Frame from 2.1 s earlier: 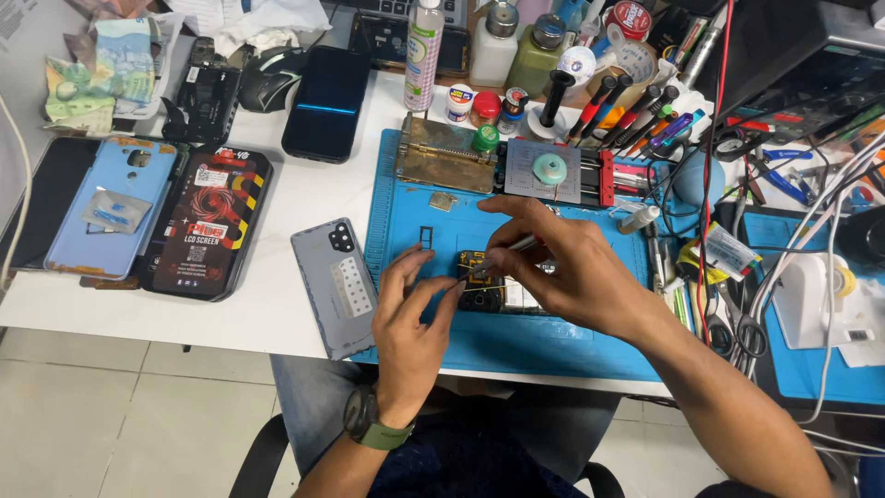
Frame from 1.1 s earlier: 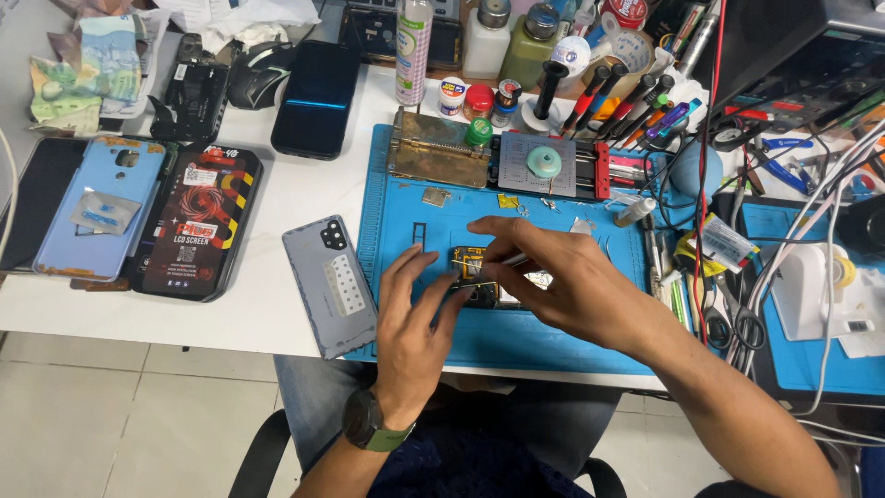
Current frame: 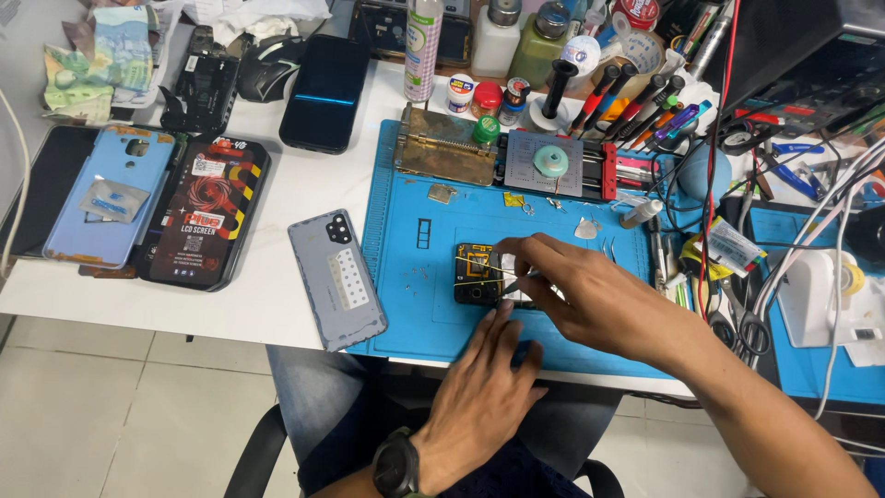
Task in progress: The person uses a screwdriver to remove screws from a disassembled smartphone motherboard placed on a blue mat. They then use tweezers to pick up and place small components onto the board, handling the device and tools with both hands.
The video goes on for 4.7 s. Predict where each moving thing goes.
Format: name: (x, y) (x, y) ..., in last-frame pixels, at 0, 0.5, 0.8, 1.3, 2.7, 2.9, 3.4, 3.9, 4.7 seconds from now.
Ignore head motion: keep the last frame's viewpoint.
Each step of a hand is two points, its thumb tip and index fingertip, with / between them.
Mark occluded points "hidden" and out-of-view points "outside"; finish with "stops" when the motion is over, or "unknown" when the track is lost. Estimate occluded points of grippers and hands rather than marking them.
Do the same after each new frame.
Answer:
silver precision screwdriver with red cap: (526, 281) (528, 279) (526, 283) (411, 270) (517, 305) (516, 302) (506, 272) (468, 277) (463, 278)
left hand: (547, 390)/(536, 343) (525, 353)/(512, 336) (483, 303)/(475, 304) (363, 327)/(363, 322) (498, 311)/(478, 304) (493, 309)/(477, 301) (468, 286)/(447, 282) (393, 273)/(396, 286) (434, 295)/(427, 292)
right hand: (522, 285)/(497, 255) (530, 286)/(506, 261) (529, 294)/(502, 259) (417, 278)/(383, 237) (529, 312)/(498, 282) (525, 307)/(495, 279) (512, 274)/(500, 267) (475, 281)/(456, 276) (476, 280)/(454, 274)

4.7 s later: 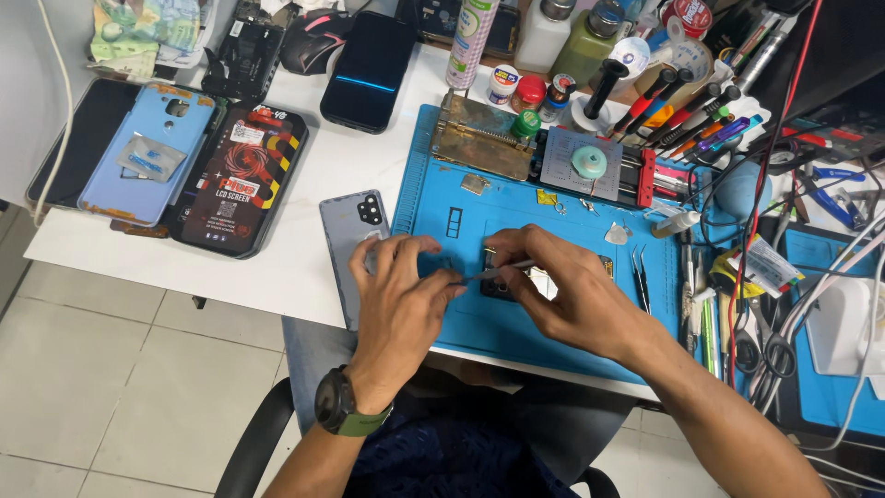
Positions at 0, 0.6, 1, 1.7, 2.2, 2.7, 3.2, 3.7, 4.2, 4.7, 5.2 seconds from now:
silver precision screwdriver with red cap: (501, 271) (520, 272) (521, 274) (519, 270) (514, 274) (514, 271) (523, 266) (600, 262) (584, 275) stops
left hand: (463, 286)/(456, 282) (474, 286)/(471, 288) (454, 291)/(454, 288) (427, 279)/(428, 275) (416, 279)/(426, 273) (443, 281)/(443, 283) (473, 290)/(466, 294) (511, 345)/(515, 337) (524, 349)/(520, 345) stops
right hand: (512, 274)/(493, 266) (521, 269)/(510, 259) (521, 270)/(506, 261) (513, 274)/(493, 257) (511, 284)/(479, 236) (505, 282)/(471, 229) (510, 279)/(479, 242) (594, 259)/(608, 210) (576, 270)/(584, 229) (576, 272)/(584, 234) (575, 276)/(582, 237)

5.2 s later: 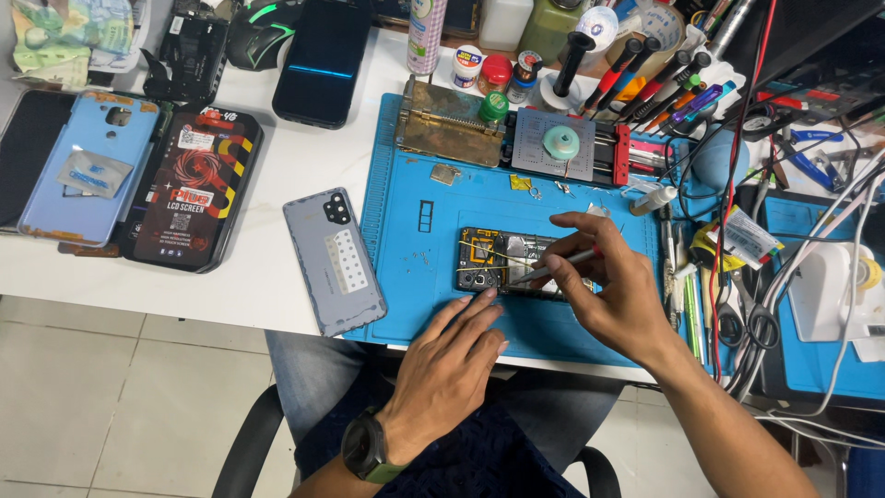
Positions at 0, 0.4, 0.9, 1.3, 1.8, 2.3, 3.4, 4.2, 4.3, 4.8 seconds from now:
silver precision screwdriver with red cap: (556, 266) (555, 265) (518, 257) (512, 256) (512, 259) (512, 262) (513, 285) (510, 242) (511, 241) (500, 242)
left hand: (501, 343)/(499, 341) (501, 343)/(498, 339) (481, 324)/(484, 321) (471, 320)/(485, 316) (473, 313)/(473, 314) (463, 303)/(466, 304) (464, 304)/(467, 302) (436, 290)/(474, 264) (438, 286)/(469, 267) (439, 293)/(471, 252)
right hand: (548, 264)/(554, 223) (545, 264)/(550, 225) (519, 276)/(510, 250) (515, 279)/(495, 231) (512, 278)/(490, 226) (508, 270)/(502, 238) (504, 296)/(479, 239) (503, 251)/(480, 211) (505, 246)/(484, 208) (493, 247)/(473, 224)

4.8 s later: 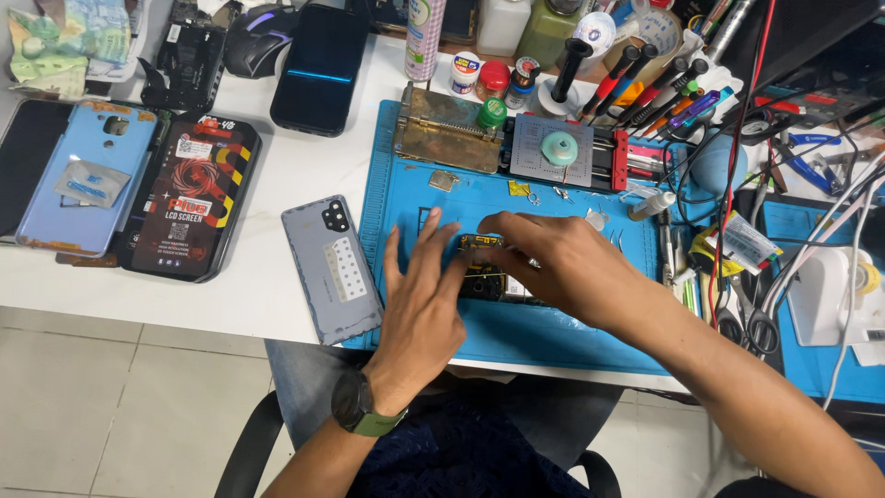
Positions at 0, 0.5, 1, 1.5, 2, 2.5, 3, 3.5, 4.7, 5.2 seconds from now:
left hand: (440, 299)/(472, 258) (402, 277)/(407, 272) (407, 276)/(406, 282) (444, 277)/(443, 283) (446, 272)/(452, 276) (458, 271)/(456, 274) (418, 296)/(459, 267) (420, 300)/(460, 268) (403, 269)/(404, 270) (395, 277)/(404, 264)
right hand: (494, 254)/(474, 231) (500, 255)/(467, 226) (497, 259)/(466, 234) (503, 258)/(468, 229) (486, 256)/(463, 212) (485, 256)/(460, 214) (477, 253)/(456, 222) (477, 256)/(455, 228) (483, 257)/(452, 228) (480, 256)/(449, 222)

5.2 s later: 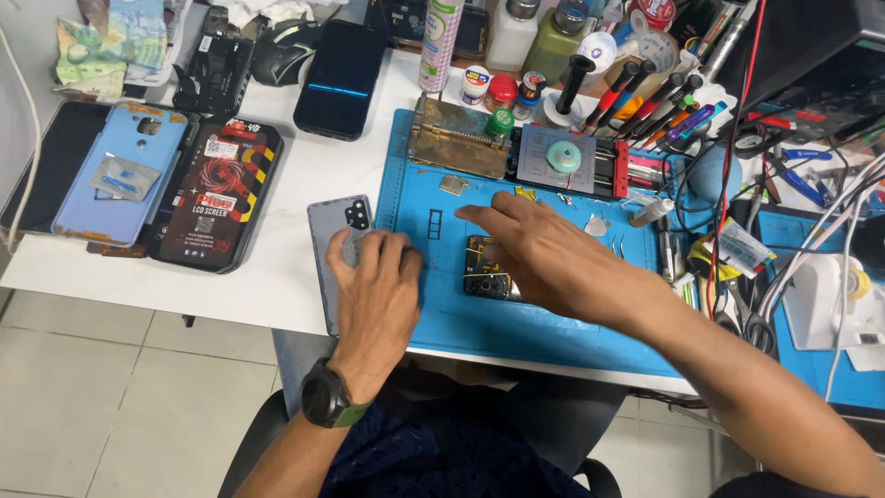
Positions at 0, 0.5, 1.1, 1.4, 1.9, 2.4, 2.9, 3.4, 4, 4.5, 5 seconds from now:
silver precision screwdriver with red cap: hidden hidden (546, 247) (552, 246) (528, 250) (515, 252) hidden hidden hidden (514, 252) (513, 252)
left hand: (407, 274)/(416, 262) (451, 267)/(448, 276) (475, 275)/(475, 278) (479, 273)/(479, 280) (462, 283)/(485, 278) (446, 288)/(481, 277) (417, 261)/(431, 262) (436, 271)/(438, 261) (450, 270)/(449, 272) stops
right hand: (490, 253)/(461, 220) (492, 260)/(459, 234) (529, 249)/(511, 204) (533, 249)/(512, 211) (524, 258)/(494, 228) (510, 260)/(486, 247) (489, 256)/(486, 255) (486, 258)/(480, 250) (496, 261)/(481, 244) (510, 256)/(484, 237) (511, 257)/(485, 243)

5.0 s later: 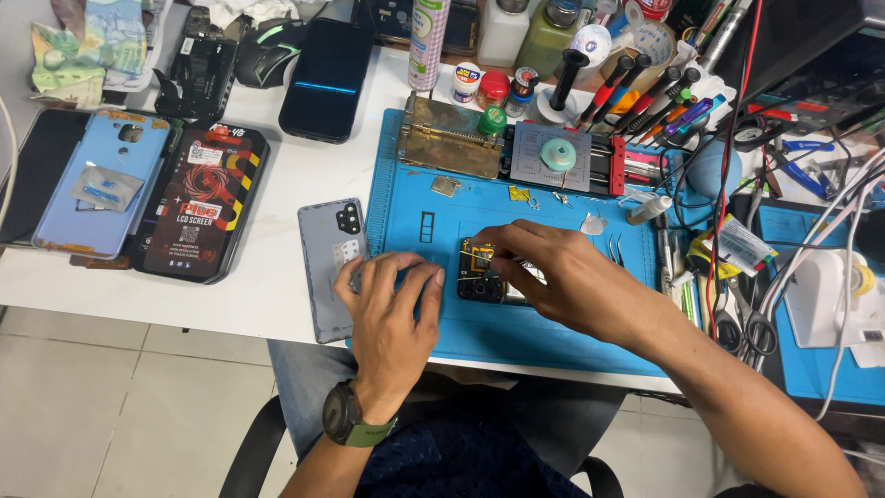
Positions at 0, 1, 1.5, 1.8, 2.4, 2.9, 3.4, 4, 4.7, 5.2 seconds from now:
silver precision screwdriver with red cap: (503, 257) (502, 258) (500, 259) (637, 249) (619, 288) (627, 313) stops
black curved tweezers: (617, 261) (617, 261) (617, 261) (617, 261) (625, 269) (531, 303) (521, 298) (518, 299) (519, 298) (516, 308)
left hand: (441, 272)/(439, 271) (440, 273)/(438, 272) (440, 274)/(438, 273) (440, 278)/(443, 276) (468, 302)/(460, 286) (466, 298)/(459, 283) (463, 297)/(459, 281) (463, 297)/(459, 282) (463, 297)/(460, 284) (469, 304)/(468, 284)
right hand: (502, 262)/(475, 247) (498, 259)/(479, 257) (501, 260)/(484, 260) (640, 248)/(642, 236) (619, 267)/(635, 264) (525, 311)/(517, 284) (513, 299)/(511, 294) (512, 299)/(511, 296) (511, 299)/(508, 294) (512, 315)/(514, 313)

